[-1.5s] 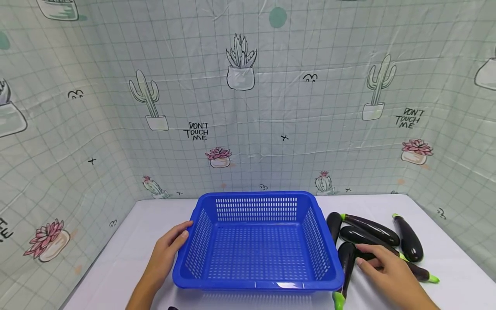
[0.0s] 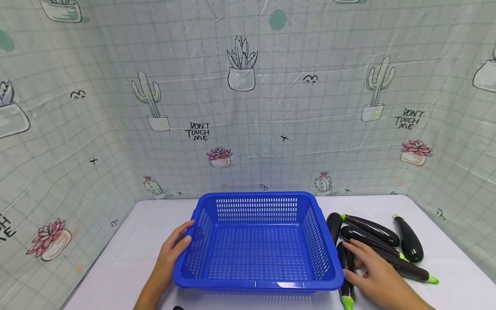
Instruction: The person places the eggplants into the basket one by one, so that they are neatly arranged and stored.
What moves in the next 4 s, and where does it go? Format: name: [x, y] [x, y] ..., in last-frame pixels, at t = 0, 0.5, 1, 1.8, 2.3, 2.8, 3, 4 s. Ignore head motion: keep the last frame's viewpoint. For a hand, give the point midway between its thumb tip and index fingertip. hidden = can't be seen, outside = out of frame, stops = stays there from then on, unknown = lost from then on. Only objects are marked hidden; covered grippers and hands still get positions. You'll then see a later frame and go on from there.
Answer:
dark purple eggplant with green stem: [346, 271] [346, 271] [346, 271] [346, 271] [346, 270] [347, 270] [347, 270] [352, 259]
right hand: [341, 257] [337, 256] [338, 257] [338, 257] [338, 257] [339, 256] [340, 254] [352, 235]

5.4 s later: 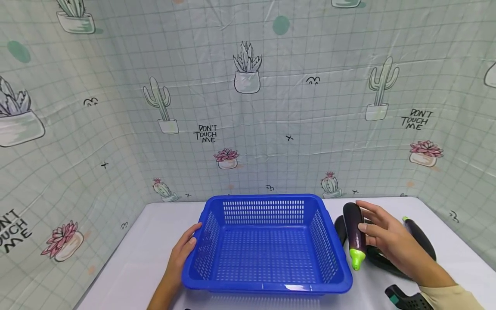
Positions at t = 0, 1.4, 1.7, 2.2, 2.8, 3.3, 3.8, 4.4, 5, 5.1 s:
dark purple eggplant with green stem: [355, 233] [318, 216] [311, 220] [303, 218] [281, 217] [268, 220] [257, 222] [249, 221] [238, 230] [236, 231]
right hand: [357, 211] [318, 195] [312, 198] [301, 197] [278, 198] [265, 200] [255, 202] [245, 203] [234, 212] [232, 213]

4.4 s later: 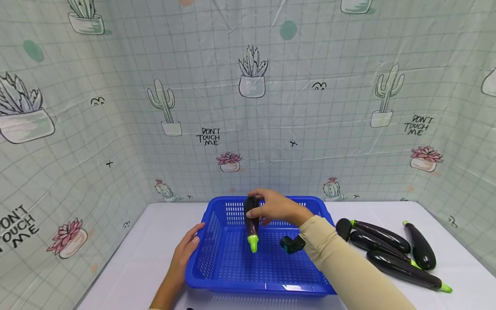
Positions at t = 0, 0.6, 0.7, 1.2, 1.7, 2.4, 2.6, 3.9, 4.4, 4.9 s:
dark purple eggplant with green stem: [252, 223] [241, 232] [239, 233] [234, 241] [232, 247] [232, 249] stops
right hand: [248, 205] [237, 213] [235, 214] [231, 223] [229, 229] [229, 232] [230, 231] [233, 233] stops

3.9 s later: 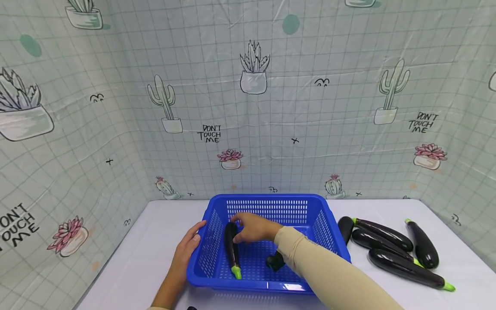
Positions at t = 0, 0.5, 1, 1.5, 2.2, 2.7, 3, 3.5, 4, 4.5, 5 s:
right hand: [234, 231] [234, 234] [235, 233] [239, 221] [269, 187] [305, 190] [322, 193] [342, 197] [361, 207] [378, 216] [392, 224]

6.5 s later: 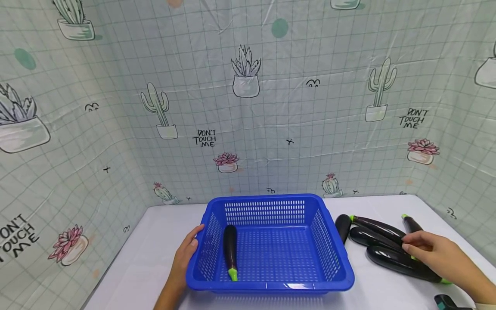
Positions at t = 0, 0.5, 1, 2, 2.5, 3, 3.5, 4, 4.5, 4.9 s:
long dark purple eggplant with green stem: [404, 263] [404, 263] [404, 264] [394, 272] [391, 274] [390, 274] [387, 272] [386, 269] [385, 263] [383, 261]
right hand: [400, 240] [398, 245] [403, 250] [392, 259] [387, 261] [384, 261] [380, 257] [379, 251] [379, 236] [378, 236]

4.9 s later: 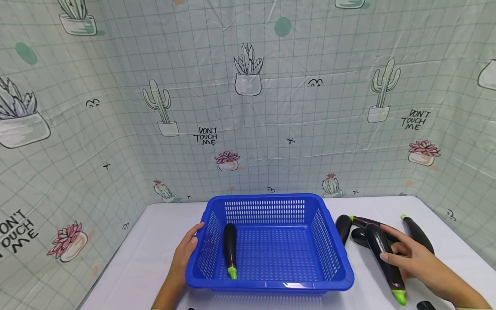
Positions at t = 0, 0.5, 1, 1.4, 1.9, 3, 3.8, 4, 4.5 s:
long dark purple eggplant with green stem: [385, 260] [384, 257] [382, 253] [380, 252] [377, 249] [368, 233] [349, 222] [344, 219] [332, 217]
right hand: [379, 236] [381, 235] [380, 231] [379, 231] [377, 227] [370, 212] [350, 201] [343, 199] [330, 197]

